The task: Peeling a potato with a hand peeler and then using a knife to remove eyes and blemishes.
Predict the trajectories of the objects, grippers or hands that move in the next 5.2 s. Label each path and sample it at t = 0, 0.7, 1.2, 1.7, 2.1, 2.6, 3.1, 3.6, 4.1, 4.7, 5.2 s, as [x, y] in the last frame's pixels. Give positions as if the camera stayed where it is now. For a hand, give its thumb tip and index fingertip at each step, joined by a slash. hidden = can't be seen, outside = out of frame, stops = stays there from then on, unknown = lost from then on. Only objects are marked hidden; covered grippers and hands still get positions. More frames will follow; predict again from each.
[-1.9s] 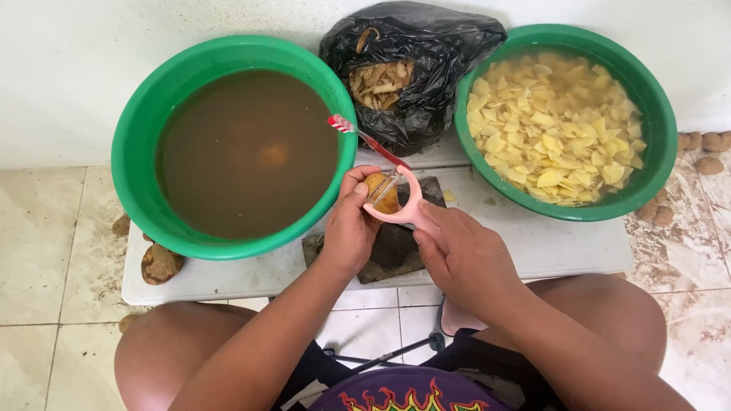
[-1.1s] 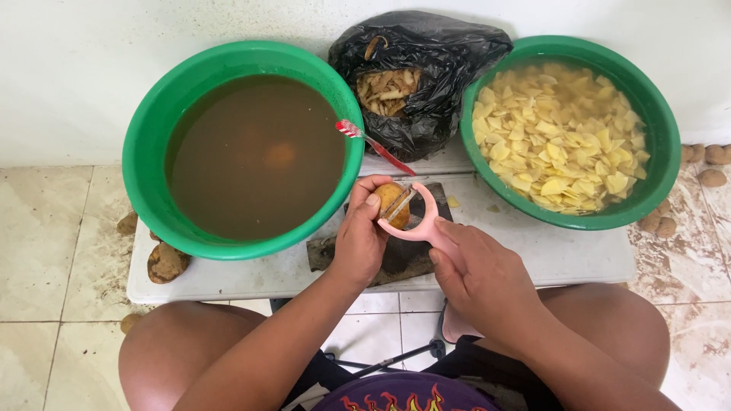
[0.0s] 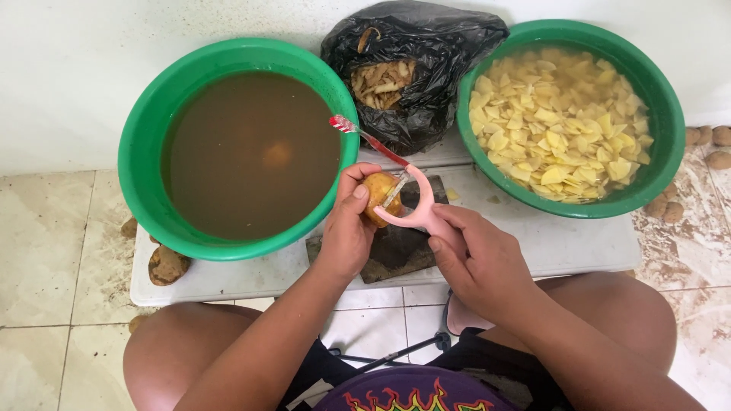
small potato: [382, 196] [377, 195] [317, 164] [362, 176] [381, 184] [407, 209] [396, 204] [417, 223] [423, 229] [426, 228] [416, 236]
pink hand peeler: [424, 216] [418, 220] [411, 232] [452, 208] [455, 202] [440, 201] [493, 177] [461, 205] [467, 205] [471, 202] [551, 150]
left hand: [360, 189]/[372, 171] [352, 191]/[362, 175] [283, 154]/[304, 141] [366, 206]/[350, 157] [377, 207]/[376, 164] [402, 232]/[404, 185] [390, 226]/[392, 183] [410, 247]/[419, 199] [410, 250]/[425, 204] [412, 250]/[429, 204] [396, 264]/[426, 214]
right hand: [438, 238]/[442, 210] [428, 243]/[433, 217] [428, 262]/[425, 231] [480, 222]/[452, 198] [443, 227]/[456, 194] [426, 216]/[427, 188] [517, 163]/[520, 145] [452, 224]/[471, 185] [458, 217]/[477, 186] [467, 209]/[484, 177] [543, 149]/[543, 158]

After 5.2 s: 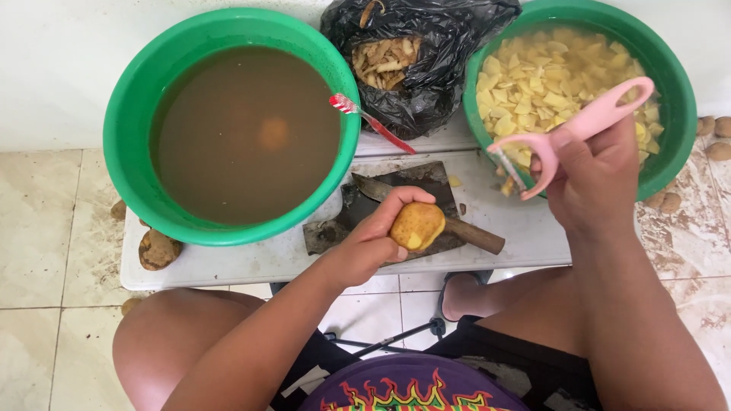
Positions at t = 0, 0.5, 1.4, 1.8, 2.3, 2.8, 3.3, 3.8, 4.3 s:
small potato: [418, 226] [414, 214] [413, 218] [416, 214] [419, 217] [416, 225] [415, 229] [394, 193] [395, 191]
pink hand peeler: [562, 138] [473, 194] [514, 170] [474, 200] [480, 195] [531, 150] [498, 168] [498, 158] [490, 169]
left hand: [397, 254]/[429, 203] [404, 239]/[420, 186] [397, 247]/[424, 194] [402, 242]/[425, 191] [401, 245]/[429, 194] [392, 254]/[429, 203] [403, 252]/[434, 181] [387, 216]/[392, 164] [397, 217]/[394, 164]
right hand: [553, 136]/[553, 147] [473, 204]/[491, 164] [503, 181]/[521, 155] [462, 209]/[472, 189] [473, 201]/[485, 178] [512, 150]/[543, 134] [470, 177]/[488, 169] [482, 170]/[490, 162] [483, 179]/[491, 170]

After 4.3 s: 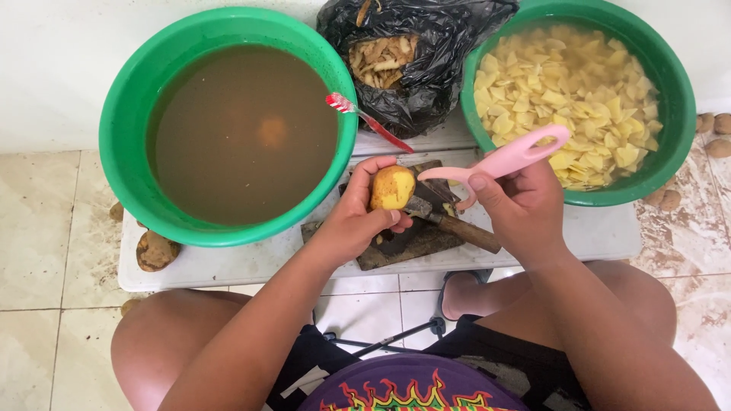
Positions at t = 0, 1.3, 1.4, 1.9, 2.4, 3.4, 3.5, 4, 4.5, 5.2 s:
small potato: [393, 190] [412, 206] [413, 206] [414, 215] [407, 206] [410, 206] [410, 207] [410, 217] [407, 219] [402, 202]
pink hand peeler: [489, 168] [471, 190] [473, 188] [516, 161] [502, 171] [475, 189] [476, 187] [523, 151] [504, 160] [475, 188]
left hand: [395, 216]/[392, 162] [415, 238]/[421, 178] [413, 237]/[421, 177] [410, 246]/[423, 187] [409, 243]/[412, 181] [412, 236]/[412, 177] [413, 237]/[413, 178] [410, 246]/[420, 192] [397, 246]/[416, 190] [390, 202]/[405, 177]
right hand: [482, 178]/[489, 169] [470, 203]/[470, 195] [471, 202]/[470, 195] [502, 176]/[512, 172] [491, 185]/[492, 180] [469, 204]/[470, 197] [470, 203]/[471, 195] [510, 155]/[522, 156] [496, 174]/[506, 166] [472, 199]/[474, 198]

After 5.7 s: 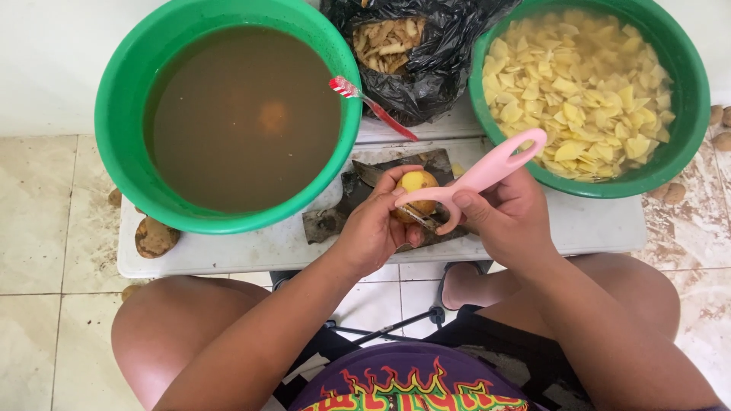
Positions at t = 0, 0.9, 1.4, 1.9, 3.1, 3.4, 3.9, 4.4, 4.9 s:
small potato: [416, 194] [423, 195] [424, 197] [408, 195] [404, 191] [408, 195] [410, 201] [417, 219] [399, 199]
pink hand peeler: [472, 183] [485, 178] [493, 174] [520, 147] [477, 177] [479, 174] [510, 157] [513, 151] [525, 146]
left hand: [402, 191]/[418, 167] [407, 194]/[427, 168] [410, 195]/[432, 167] [394, 197]/[416, 170] [389, 200]/[409, 161] [391, 204]/[413, 167] [393, 206]/[423, 170] [407, 231]/[435, 171] [396, 207]/[411, 166]
right hand: [463, 196]/[464, 194] [490, 188]/[490, 181] [499, 184]/[499, 171] [511, 150]/[524, 150] [475, 188]/[475, 186] [483, 180]/[480, 180] [519, 151]/[524, 146] [502, 161]/[510, 154] [527, 151]/[518, 154]

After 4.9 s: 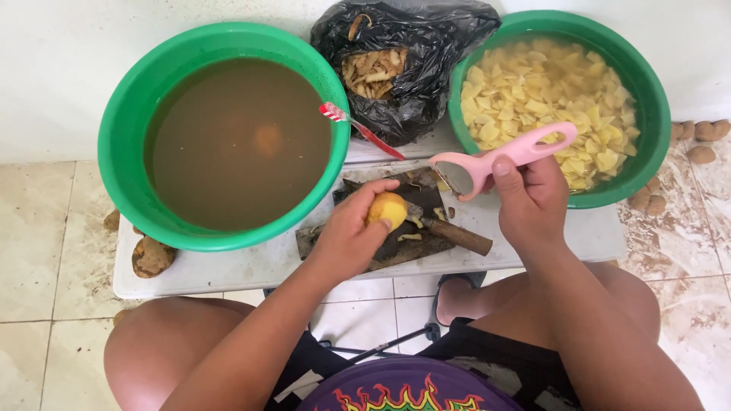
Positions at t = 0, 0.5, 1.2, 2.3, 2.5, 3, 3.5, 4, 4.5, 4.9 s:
small potato: [387, 211] [384, 198] [376, 200] [382, 255] [383, 255] [364, 290] hidden hidden hidden hidden
pink hand peeler: [500, 160] [473, 177] [475, 170] [425, 208] [411, 213] [369, 241] [315, 241] [363, 225] [355, 222] [352, 217]
wooden-handled knife: [423, 220] [423, 220] [423, 220] [423, 220] [423, 220] [423, 220] [426, 215] [431, 213] [431, 212] [433, 205]
left hand: [385, 219]/[398, 181] [394, 210]/[386, 176] [372, 201]/[375, 180] [393, 272]/[399, 245] [398, 268]/[394, 245] [380, 306]/[390, 267] [351, 296]/[345, 262] [399, 268]/[414, 228] [402, 255]/[405, 218] [398, 252]/[398, 222]
right hand: [502, 164]/[494, 167] [468, 182]/[500, 158] [474, 177]/[515, 130] [419, 212]/[437, 207] [415, 214]/[416, 210] [409, 238]/[402, 230] [460, 255]/[454, 230] [467, 254]/[454, 233] [464, 251]/[453, 234] [471, 243]/[460, 229]

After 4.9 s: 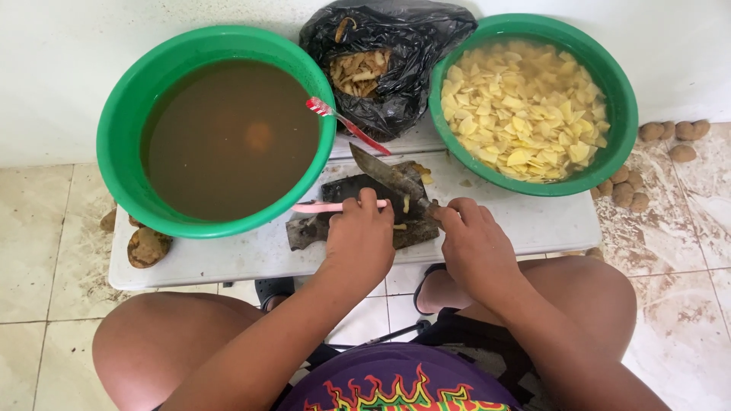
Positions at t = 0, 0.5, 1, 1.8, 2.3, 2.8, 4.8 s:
pink hand peeler: [339, 207] [351, 212] [342, 201] [320, 212] [320, 213] [330, 207] hidden
wooden-handled knife: [417, 195] [416, 198] [411, 198] [406, 270] [424, 258] [448, 194] [447, 183]
left hand: [383, 240]/[383, 211] [389, 245]/[395, 213] [387, 222]/[387, 187] [336, 233]/[337, 233] [337, 234]/[339, 220] [353, 238]/[352, 218] [362, 193]/[360, 168]
right hand: [453, 230]/[441, 217] [451, 232]/[439, 217] [447, 235]/[434, 220] [436, 306]/[437, 279] [445, 293]/[448, 269] [475, 223]/[480, 210] unknown

